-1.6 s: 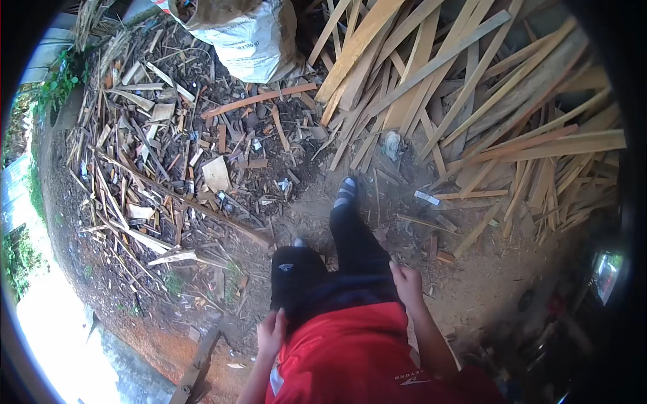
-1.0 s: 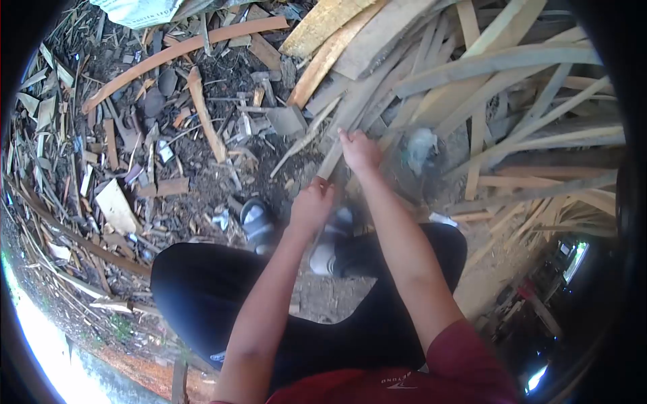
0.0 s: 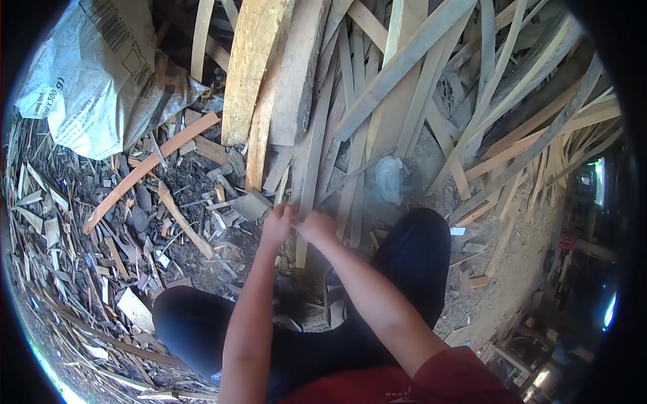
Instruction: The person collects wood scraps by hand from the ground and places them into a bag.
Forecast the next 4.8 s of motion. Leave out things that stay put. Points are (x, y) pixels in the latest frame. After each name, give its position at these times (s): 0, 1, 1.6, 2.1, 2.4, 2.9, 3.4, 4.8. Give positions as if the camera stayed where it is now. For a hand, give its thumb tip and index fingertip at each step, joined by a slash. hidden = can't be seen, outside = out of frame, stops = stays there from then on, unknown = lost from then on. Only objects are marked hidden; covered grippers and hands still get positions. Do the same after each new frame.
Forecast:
narrow greyish wooden slat: (402, 63) (402, 63) (402, 63) (402, 63) (402, 63) (402, 63) (402, 63) (462, 17)
left hand: (290, 205)/(289, 209) (313, 215)/(306, 213) (299, 214)/(291, 213) (300, 223)/(295, 221) (302, 224)/(295, 221) (295, 226)/(290, 224) (287, 210)/(286, 207) (295, 195)/(296, 180)
right hand: (289, 222)/(311, 226) (298, 240)/(307, 240) (308, 208)/(324, 204) (297, 244)/(306, 242) (297, 241)/(308, 240) (299, 229)/(309, 224) (311, 168)/(331, 162) (365, 95)/(396, 75)

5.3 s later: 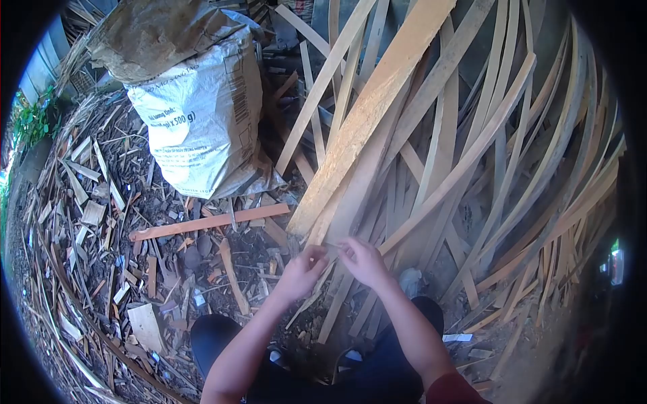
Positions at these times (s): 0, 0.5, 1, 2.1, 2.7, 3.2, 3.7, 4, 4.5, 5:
long yellowish wooden plank: (349, 71) (349, 71) (349, 71) (349, 71) (349, 71) outside outside outside outside outside
left hand: (325, 259)/(322, 252) (328, 260)/(325, 252) (329, 261)/(327, 253) (147, 384)/(164, 385) (205, 27)/(219, 36) outside outside outside outside unknown
right hand: (342, 253)/(342, 243) (338, 257)/(339, 250) (336, 258)/(337, 253) (164, 361)/(163, 342) outside outside outside outside outside outside

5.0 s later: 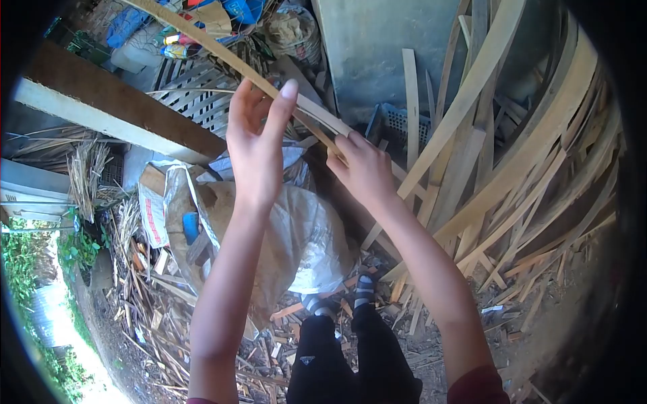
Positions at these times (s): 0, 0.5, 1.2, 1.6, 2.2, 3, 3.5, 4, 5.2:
long yellowish wooden plank: (265, 86) (290, 97) (252, 119) (240, 117) (263, 170) (274, 110) (382, 111) (365, 25) (365, 25)
left hand: (295, 89)/(263, 78) (301, 85)/(288, 73) (263, 123)/(284, 99) (270, 98)/(290, 128) (246, 124)/(260, 145) (297, 80)/(294, 89) (296, 206)/(300, 198) (350, 304)/(354, 302) (350, 317)/(353, 320)
right hand: (333, 157)/(342, 148) (334, 152)/(341, 131) (317, 182)/(337, 158) (316, 189)/(339, 164) (316, 193)/(323, 175) (330, 167)/(341, 146) (371, 77)/(403, 53) (377, 217)/(380, 208) (384, 318)/(385, 315)

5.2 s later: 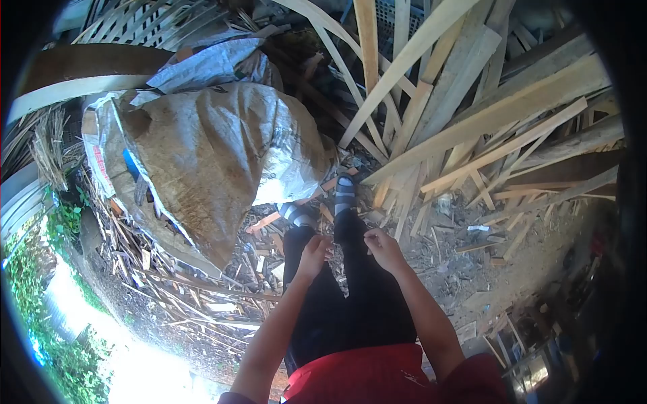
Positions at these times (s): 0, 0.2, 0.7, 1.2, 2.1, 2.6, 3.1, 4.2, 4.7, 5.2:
white woven sack with black print: (212, 162) (212, 162) (212, 162) (212, 162) (212, 162) (212, 162) (212, 162) (174, 172) (172, 171) (165, 179)
left hand: (326, 239)/(330, 240) (317, 241)/(322, 241) (304, 244)/(310, 243) (307, 232)/(315, 232) (266, 287)/(276, 275) (191, 321)/(196, 304) (170, 256)/(178, 243) (143, 272)/(149, 266) (133, 230)/(139, 234) (131, 239)/(138, 240)
right hand: (366, 240)/(367, 236) (364, 238)/(365, 234) (355, 242)/(357, 240) (336, 237)/(339, 232) (358, 261)/(360, 253) (289, 243)/(292, 236) (199, 291)/(205, 281) (160, 232)/(179, 227) (160, 232)/(171, 231) (165, 230)/(176, 233)

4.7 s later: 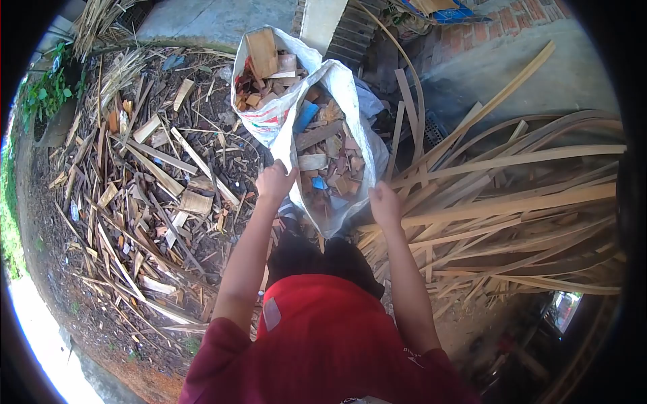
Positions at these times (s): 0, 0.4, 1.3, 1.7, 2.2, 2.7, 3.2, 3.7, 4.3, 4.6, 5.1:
white woven sack with black print: (330, 151) (327, 154) (323, 151) (320, 153) (332, 162) (329, 166) (329, 182) (327, 168) (334, 159) stops
left hand: (294, 167)/(281, 172) (273, 171)/(267, 176) (262, 165)/(255, 170) (269, 148)/(261, 145) (274, 173)/(276, 166) (272, 180)/(276, 168) (288, 205)/(288, 186) (290, 181)/(284, 158) (236, 190)/(237, 181) (185, 193)/(190, 175) (172, 132)/(184, 118)
right hand: (371, 189)/(377, 194) (383, 191)/(387, 196) (387, 180)/(397, 170) (367, 132)/(375, 129) (398, 156)/(401, 157) (403, 166)/(406, 168) (387, 199)/(389, 201) (373, 175)/(379, 177) (322, 177)/(346, 162) (249, 167)/(257, 156) (222, 129)/(229, 123)

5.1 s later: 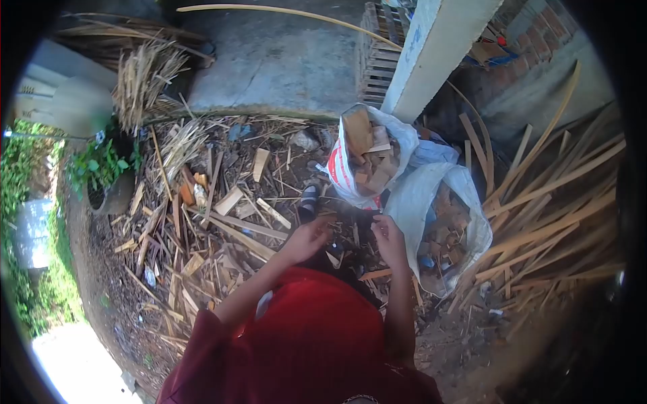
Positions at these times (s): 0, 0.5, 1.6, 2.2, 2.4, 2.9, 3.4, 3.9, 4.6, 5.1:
large tan wood block: (358, 131) (359, 130) (365, 196) (370, 201) (371, 199) (374, 200) (376, 198) (388, 199) stops
left hand: (327, 235)/(333, 219) (315, 168)/(320, 165) (370, 167)/(378, 159) (364, 165)/(367, 157) (367, 159)/(372, 146) (388, 171)/(396, 160) (374, 159)/(382, 153) (367, 172)/(381, 169) (356, 149)/(367, 154) (368, 143)/(368, 138)
right hand: (374, 227)/(377, 220) (353, 134)/(371, 123) (354, 188)/(383, 177) (361, 194)/(392, 186) (364, 190)/(393, 184) (365, 190)/(394, 184) (367, 188)/(399, 182) (376, 188)/(407, 183) stops

